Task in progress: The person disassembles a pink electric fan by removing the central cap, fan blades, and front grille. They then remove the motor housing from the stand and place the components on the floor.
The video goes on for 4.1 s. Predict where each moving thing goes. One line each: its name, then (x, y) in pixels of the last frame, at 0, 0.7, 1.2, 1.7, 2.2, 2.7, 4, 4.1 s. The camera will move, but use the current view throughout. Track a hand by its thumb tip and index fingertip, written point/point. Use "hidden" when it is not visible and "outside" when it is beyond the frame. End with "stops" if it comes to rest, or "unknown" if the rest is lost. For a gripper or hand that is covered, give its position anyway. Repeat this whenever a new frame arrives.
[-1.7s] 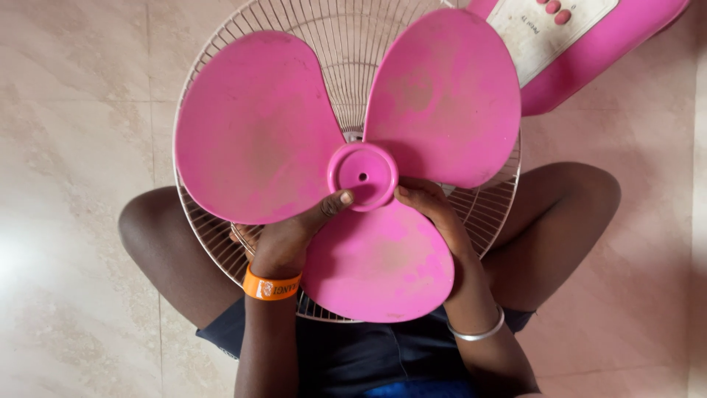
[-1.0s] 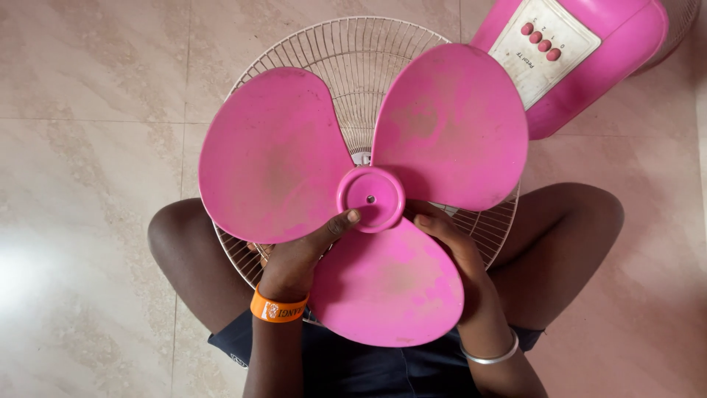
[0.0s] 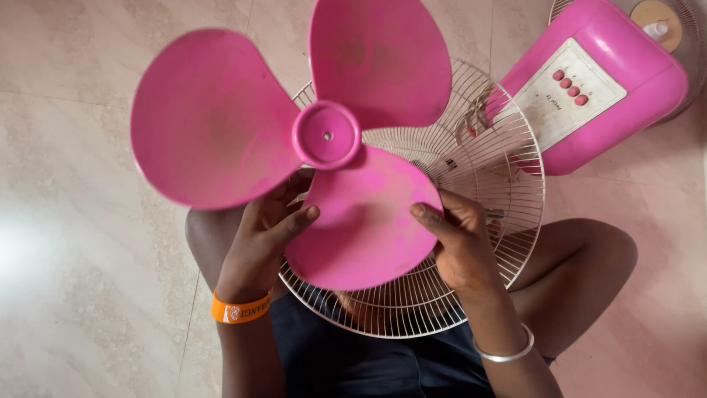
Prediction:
pink three-blade fan propeller: (327, 136) (210, 0) outside outside outside outside outside outside
left hand: (315, 209)/(316, 173) (204, 113)/(206, 80) outside outside outside outside (207, 58)/(211, 50) (256, 88)/(256, 79)
right hand: (416, 208)/(410, 193) (309, 63)/(315, 72) outside outside outside outside (381, 55)/(380, 39) (396, 93)/(396, 77)

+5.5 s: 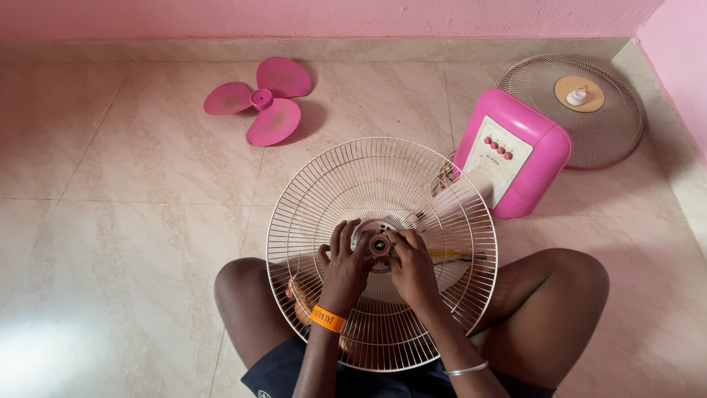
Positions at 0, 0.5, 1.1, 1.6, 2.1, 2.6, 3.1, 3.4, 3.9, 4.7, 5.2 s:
pink fan body with white rear grille: (382, 241) (382, 241) (382, 241) (382, 241) (382, 241) (382, 241) (382, 241) (382, 241) (382, 241) (378, 226) (387, 190)
white plastic grille lock nut: (379, 245) (381, 245) (381, 246) (382, 243) (382, 244) (382, 244) (381, 242) (381, 242) (380, 242) (401, 153) (401, 153)
left hand: (376, 260)/(371, 232) (378, 264)/(371, 234) (383, 257)/(371, 236) (377, 259)/(380, 231) (375, 259)/(374, 234) (375, 258)/(371, 237) (377, 255)/(370, 236) (376, 256)/(370, 236) (374, 252)/(371, 230) (278, 229)/(284, 223) (292, 176)/(298, 172)
right hand: (391, 259)/(389, 231) (398, 259)/(386, 230) (397, 252)/(394, 237) (379, 265)/(396, 235) (392, 260)/(393, 233) (403, 256)/(388, 232) (398, 249)/(393, 232) (400, 250)/(394, 231) (398, 248)/(391, 228) (478, 246)/(479, 235) (481, 211)/(479, 209)

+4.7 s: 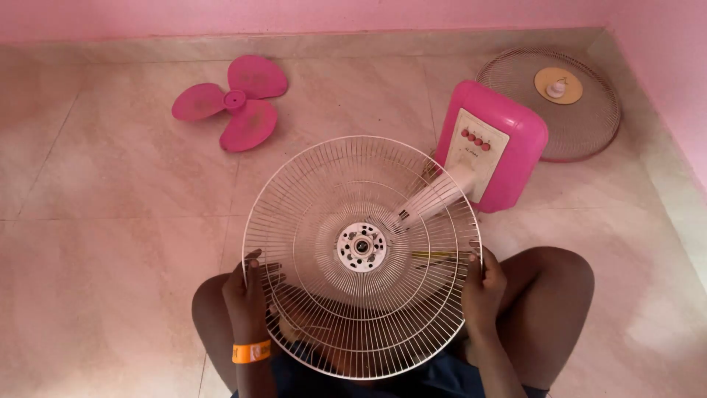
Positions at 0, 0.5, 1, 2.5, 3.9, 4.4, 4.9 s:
pink fan body with white rear grille: (365, 245) (370, 203) (376, 160) (385, 149) (388, 156) (381, 155) (379, 160)
yellow-handled screwdriver: (429, 254) (429, 254) (429, 254) hidden (417, 291) (393, 268) (409, 235)
left hand: (255, 261)/(261, 252) (266, 199)/(273, 194) (278, 170)/(277, 154) (292, 146)/(295, 146) (285, 153)/(278, 151) (280, 157)/(276, 154) (280, 158)/(274, 156)
right hand: (472, 255)/(472, 243) (470, 217)/(469, 215) (469, 161)/(464, 163) (478, 171)/(476, 162) (436, 264)/(438, 273) (393, 281)/(400, 267) (412, 243)/(420, 242)

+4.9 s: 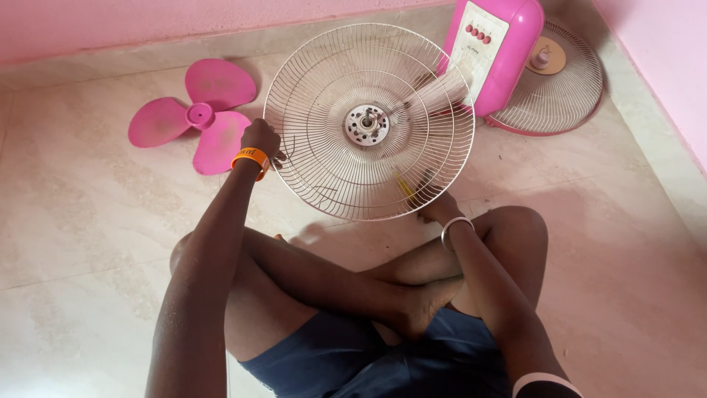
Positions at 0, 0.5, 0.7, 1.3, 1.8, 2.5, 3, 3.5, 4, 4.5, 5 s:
pink fan body with white rear grille: (369, 124) (365, 126) (367, 127) (380, 156) (365, 169) stops
white plastic grille lock nut: (368, 123) (368, 123) (368, 123) (368, 123) (368, 123) (368, 123) (362, 162) (362, 162) (363, 161) (358, 156) (360, 154)
yellow-handled screwdriver: (407, 189) (412, 174) stops
left hand: (274, 129)/(268, 130) (271, 138)/(269, 138) (273, 136)/(269, 135) (291, 186)/(288, 193) (262, 182)/(261, 189) (357, 183)/(352, 154) (359, 192)/(361, 160) (361, 189)/(360, 159) (361, 184)/(359, 161) (352, 180)/(365, 155) (355, 178)/(360, 152)
right hand: (411, 200)/(418, 200) (457, 156)/(438, 155) (462, 140)/(449, 132) (466, 163)/(463, 144) (456, 185)/(454, 171) (387, 189)/(395, 160) (367, 187)/(382, 160) (369, 184)/(376, 166) (372, 179)/(372, 162) (364, 184)/(374, 146) (360, 182)/(381, 166)

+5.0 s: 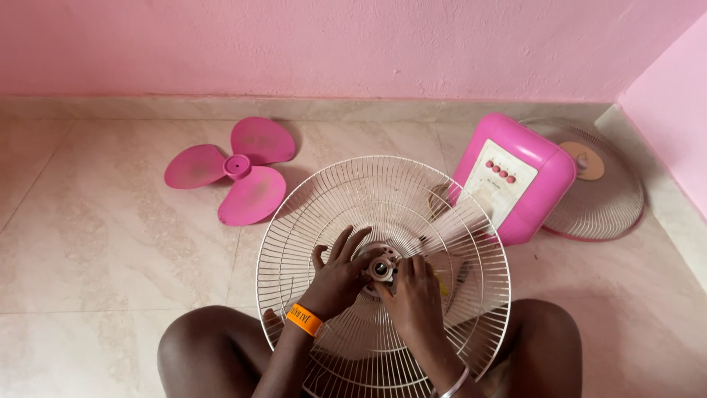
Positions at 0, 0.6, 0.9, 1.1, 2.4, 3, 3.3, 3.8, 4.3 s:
right hand: (376, 286)/(401, 271) (381, 288)/(400, 263) (384, 287)/(395, 254) (388, 287)/(393, 257) (387, 290)/(399, 265) (400, 278)/(402, 269) (400, 276)/(402, 267) (393, 287)/(401, 265) (395, 281)/(402, 267)

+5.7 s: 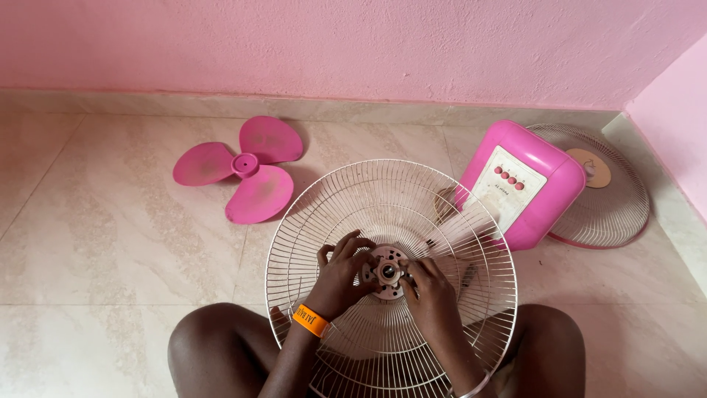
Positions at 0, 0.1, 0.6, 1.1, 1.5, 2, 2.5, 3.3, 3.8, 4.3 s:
left hand: (379, 292)/(377, 261) (379, 293)/(377, 256) (378, 291)/(382, 257) (379, 290)/(378, 259) (381, 295)/(378, 259) (381, 298)/(382, 257) (380, 289)/(382, 261) (383, 294)/(386, 260) (389, 295)/(379, 262) (389, 313)/(390, 258)
right hand: (400, 284)/(405, 267) (400, 283)/(404, 269) (391, 290)/(404, 265) (398, 286)/(405, 270) (404, 282)/(406, 269) (398, 295)/(402, 267) (399, 287)/(406, 267) (403, 285)/(403, 260) (404, 289)/(404, 267) (387, 301)/(404, 268)

